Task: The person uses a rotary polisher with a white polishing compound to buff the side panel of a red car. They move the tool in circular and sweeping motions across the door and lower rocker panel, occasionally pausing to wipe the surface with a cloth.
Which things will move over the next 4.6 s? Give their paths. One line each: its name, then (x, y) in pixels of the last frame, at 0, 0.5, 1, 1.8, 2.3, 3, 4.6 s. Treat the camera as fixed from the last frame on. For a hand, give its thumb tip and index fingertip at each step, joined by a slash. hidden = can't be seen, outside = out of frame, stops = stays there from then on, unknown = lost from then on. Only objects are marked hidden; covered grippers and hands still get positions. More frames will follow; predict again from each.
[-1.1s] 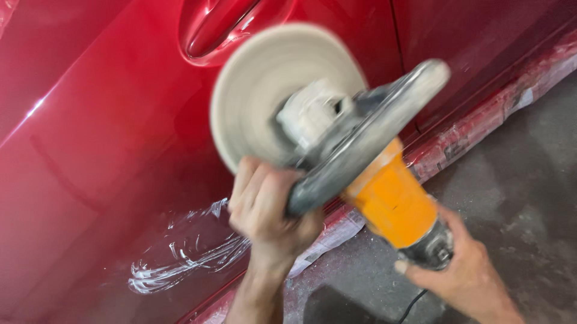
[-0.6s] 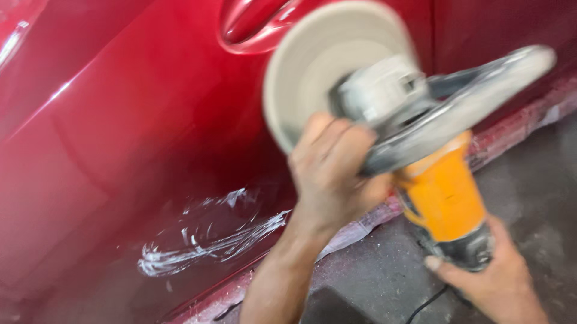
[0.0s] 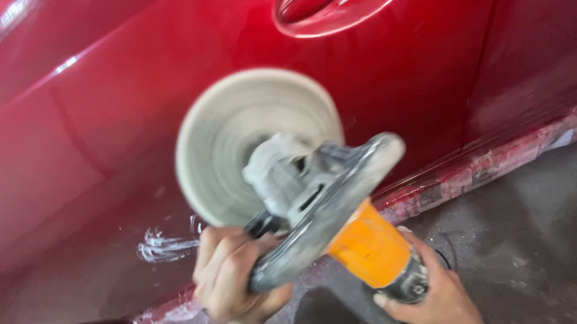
orange rotary polisher: (320, 205) (320, 197) (243, 200) (48, 241) (144, 90) outside (148, 258)
left hand: (290, 258)/(265, 237) (271, 255)/(242, 227) (166, 284)/(129, 264) outside (136, 114)/(109, 112) outside outside
right hand: (384, 299)/(410, 232) (372, 299)/(398, 233) (326, 285)/(349, 219) (194, 323)/(203, 225) (323, 259)/(343, 182) (141, 303)/(128, 212) (204, 263)/(214, 198)

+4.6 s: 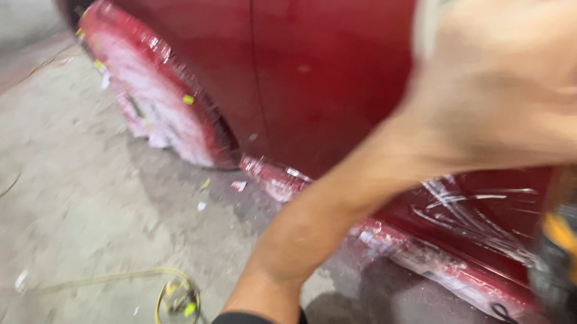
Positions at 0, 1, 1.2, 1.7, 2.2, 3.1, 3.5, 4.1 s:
orange rotary polisher: (557, 243) outside outside outside outside (254, 71) outside (544, 203)
left hand: (571, 39)/(568, 52) outside outside outside outside (192, 83)/(179, 83) unknown
right hand: (486, 256)/(566, 210) (363, 173)/(438, 75) (385, 189)/(471, 98) (355, 153)/(412, 58) (329, 135)/(362, 36) (341, 203)/(370, 118) (339, 135)/(374, 27) (464, 322)/(550, 297)

